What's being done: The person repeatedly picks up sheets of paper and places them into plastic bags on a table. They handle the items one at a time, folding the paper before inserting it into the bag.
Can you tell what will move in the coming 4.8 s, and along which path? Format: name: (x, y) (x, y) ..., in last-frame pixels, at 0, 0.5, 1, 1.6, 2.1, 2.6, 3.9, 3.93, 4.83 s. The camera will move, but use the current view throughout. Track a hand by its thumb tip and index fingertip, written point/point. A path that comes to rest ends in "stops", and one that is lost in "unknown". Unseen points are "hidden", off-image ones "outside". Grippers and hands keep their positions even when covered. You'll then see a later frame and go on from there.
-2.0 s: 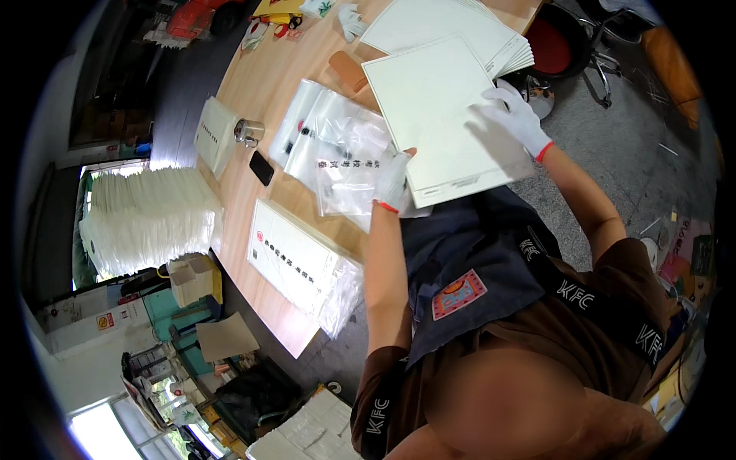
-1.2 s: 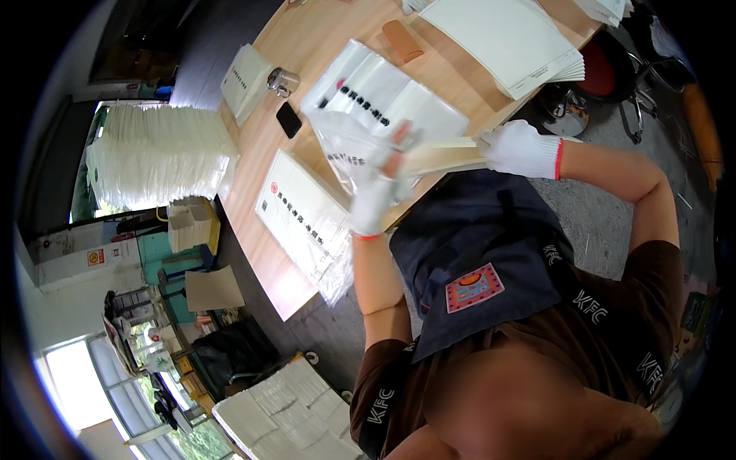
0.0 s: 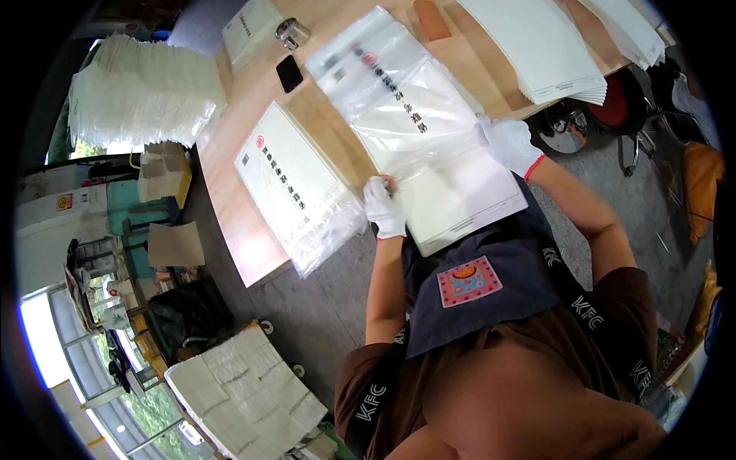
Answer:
cream paper sheet: (439, 163) (440, 175) (426, 148) (286, 169) stops
clear printed plastic bag: (411, 115) (440, 175) (428, 153) (291, 183) stops
cream paper sheet: (531, 46) (531, 46) (531, 46) (531, 46) (531, 46) (531, 46) (531, 46) (531, 46) (527, 71)
clear printed plastic bag: (362, 46) (362, 46) (362, 46) (362, 46) (362, 46) (398, 90) (416, 98) (427, 106) (407, 93)
left hand: (396, 181)/(390, 182) (430, 268)/(425, 269) (405, 223)/(396, 218) (289, 230)/(269, 222) (381, 155)/(368, 140) (410, 116)/(408, 120) (473, 114)/(474, 106) (492, 125)/(493, 116) (493, 105)/(496, 100)
right hand: (483, 133)/(489, 122) (519, 231)/(530, 230) (509, 168)/(509, 168) (331, 177)/(345, 176) (420, 211)/(422, 211) (425, 126)/(424, 133) (442, 115)/(436, 105) (435, 113)/(430, 106) (522, 127)/(525, 120)

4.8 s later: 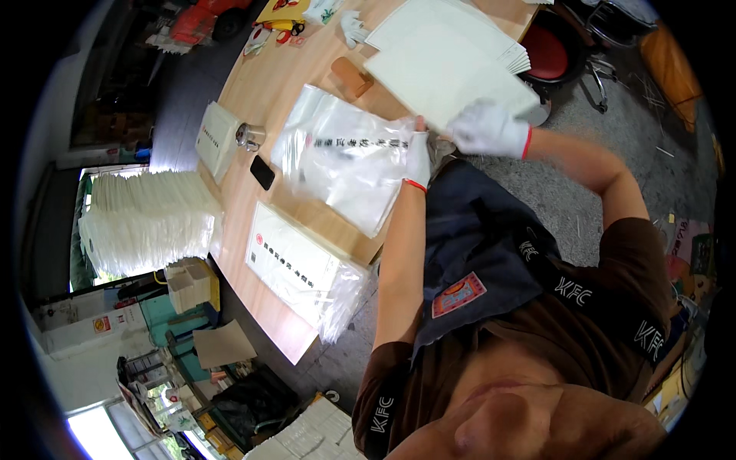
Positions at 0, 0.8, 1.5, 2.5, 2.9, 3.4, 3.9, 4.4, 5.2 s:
cream paper sheet: (451, 78) (431, 130) (379, 144) (410, 209) (385, 182) (297, 242) (291, 257) stops
clear printed plastic bag: (357, 155) (342, 180) (351, 169) (410, 212) (393, 190) (308, 249) (299, 266) stops
clear printed plastic bag: (328, 115) (328, 115) (328, 115) (328, 115) (328, 115) (328, 115) (328, 115) (347, 156) (355, 166)
left hand: (433, 128)/(436, 122) (339, 170)/(335, 150) (438, 183)/(448, 155) (436, 296)/(430, 301) (411, 279)/(398, 273) (312, 306)/(298, 307) (314, 284)/(296, 280) (379, 170)/(379, 174) (427, 167)/(430, 154)
right hand: (463, 137)/(463, 129) (469, 161)/(474, 148) (403, 175)/(394, 166) (501, 227)/(508, 220) (488, 199)/(492, 210) (359, 234)/(365, 232) (401, 268)/(403, 269) (412, 200)/(416, 205) (407, 144)/(400, 147)

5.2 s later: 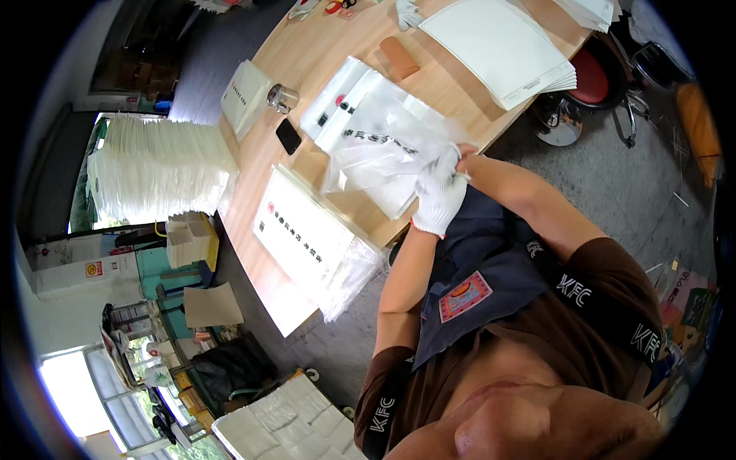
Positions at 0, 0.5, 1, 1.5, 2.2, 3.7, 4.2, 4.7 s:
cream paper sheet: (497, 48) (494, 47) (489, 119) (479, 127) (419, 187) (427, 215) (413, 186) (385, 208)
clear printed plastic bag: (391, 149) (389, 147) (397, 156) (396, 177) (315, 239) (405, 192) (414, 194) (391, 220)
left hand: (462, 162)/(467, 150) (439, 137)/(441, 130) (458, 146)/(459, 138) (436, 153)/(430, 137) (326, 192)/(324, 168) (409, 256)/(406, 254) (433, 279)/(432, 273) (383, 260)/(360, 242)
right hand: (440, 138)/(433, 139) (510, 109)/(505, 98) (512, 134)/(511, 121) (502, 153)/(507, 149) (492, 205)/(492, 189) (493, 195)/(496, 189) (512, 211)/(520, 210) (456, 207)/(459, 211)

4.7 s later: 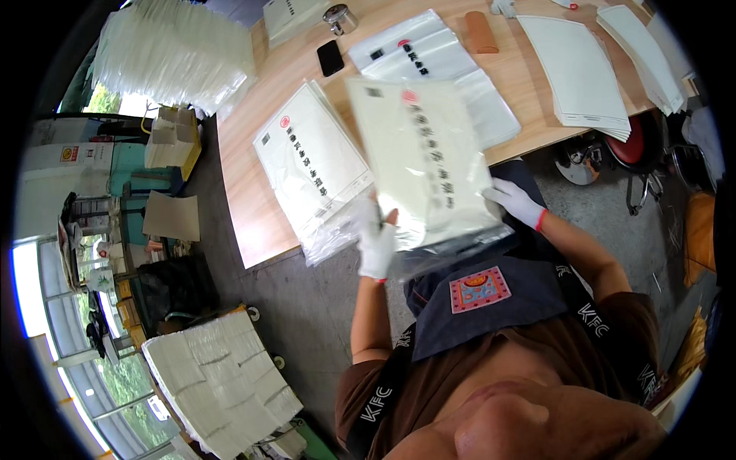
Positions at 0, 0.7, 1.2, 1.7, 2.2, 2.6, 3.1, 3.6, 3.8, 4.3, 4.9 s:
cream paper sheet: (423, 161) (318, 159) stops
clear printed plastic bag: (428, 175) (323, 172) stops
cream paper sheet: (572, 69) (572, 69) (572, 69) (572, 69) (572, 69) (572, 69) (572, 69) (575, 92) (542, 125) (537, 138) (472, 153)
clear printed plastic bag: (431, 67) (431, 67) (439, 93) (439, 93) (437, 95) (455, 91) (438, 96) (453, 111) (434, 119) (449, 141) (415, 118)
left hand: (395, 214)/(376, 186) (326, 180)/(306, 163) (451, 127)/(448, 125) (458, 134)/(453, 131) (446, 116)/(445, 113) (491, 110)/(490, 101) (472, 121)/(472, 116) (529, 116)/(531, 118) (504, 132)/(504, 129) (514, 164)/(512, 127) (486, 198)/(503, 174)
right hand: (485, 191)/(483, 196) (427, 222)/(425, 218) (477, 167)/(474, 172) (470, 123)/(465, 122) (471, 125)/(476, 125) (481, 124)/(479, 105) (551, 128)/(552, 116) (559, 136)/(565, 133) (545, 158)/(551, 138) (549, 154)/(548, 153) (504, 164)/(508, 157)

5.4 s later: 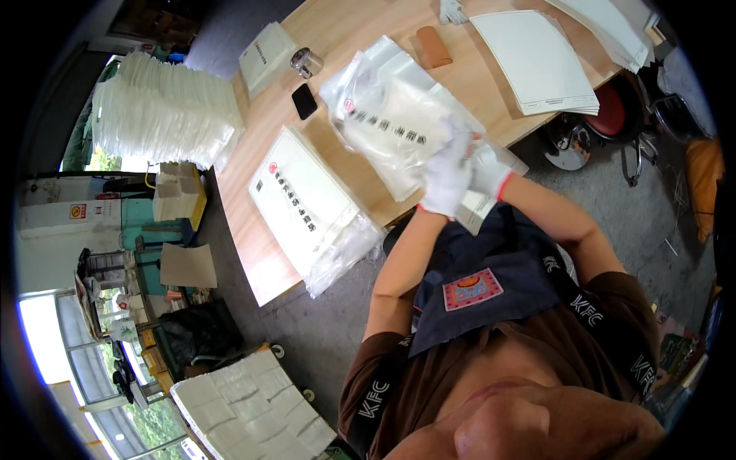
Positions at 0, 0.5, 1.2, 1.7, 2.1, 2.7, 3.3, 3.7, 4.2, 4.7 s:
cream paper sheet: (437, 149) (438, 186) (424, 154) (329, 173) (305, 193) stops
clear printed plastic bag: (397, 129) (419, 153) (429, 165) (337, 185) (312, 204) stops
cream paper sheet: (534, 61) (534, 61) (534, 61) (534, 61) (534, 61) (534, 61) (534, 61) (534, 61) (537, 60) (505, 125)
clear printed plastic bag: (385, 63) (385, 63) (385, 63) (385, 63) (385, 63) (409, 110) (418, 105) (417, 117) (421, 123) (406, 159)
left hand: (466, 154)/(474, 138) (402, 219)/(398, 222) (423, 267)/(416, 260) (321, 239)/(298, 235) (307, 244)/(287, 235) (426, 139)/(423, 141) (425, 109)/(424, 99) (442, 122)/(441, 116) (474, 110)/(475, 106) (471, 140)/(469, 135)
right hand: (453, 172)/(452, 154) (490, 167)/(495, 160) (519, 226)/(524, 231) (403, 192)/(402, 194) (384, 235)/(384, 232) (448, 168)/(447, 173) (430, 135)/(432, 125) (489, 141)/(485, 130) (531, 114)/(528, 107) (525, 147)/(523, 132)

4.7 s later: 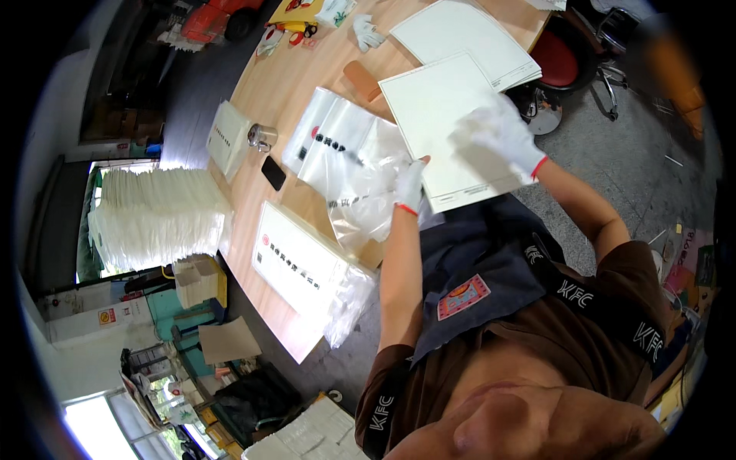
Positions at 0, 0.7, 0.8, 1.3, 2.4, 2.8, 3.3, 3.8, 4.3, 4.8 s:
cream paper sheet: (455, 129) (417, 168) (399, 183) (412, 183) (407, 213) (394, 186) (291, 253) (294, 262) stops
clear printed plastic bag: (374, 201) (384, 217) (359, 223) (347, 184) (411, 217) (401, 195) (302, 262) (300, 271) stops
clear printed plastic bag: (339, 138) (339, 138) (339, 138) (339, 138) (339, 138) (339, 138) (339, 138) (339, 138) (351, 163) (339, 176)
left hand: (430, 156)/(428, 151) (337, 188)/(342, 168) (330, 198)/(325, 176) (417, 215)/(418, 203) (431, 296)/(428, 302) (412, 277)/(404, 272) (306, 313)/(297, 313) (333, 263)/(316, 258) (386, 174)/(387, 177) (341, 161)/(335, 153)
right hand: (477, 147)/(472, 132) (469, 179)/(468, 165) (454, 183)/(451, 172) (418, 185)/(408, 178) (498, 235)/(509, 229) (488, 191)/(490, 190) (355, 245)/(361, 247) (412, 271)/(412, 271) (412, 192)/(414, 198) (408, 162)/(420, 166)

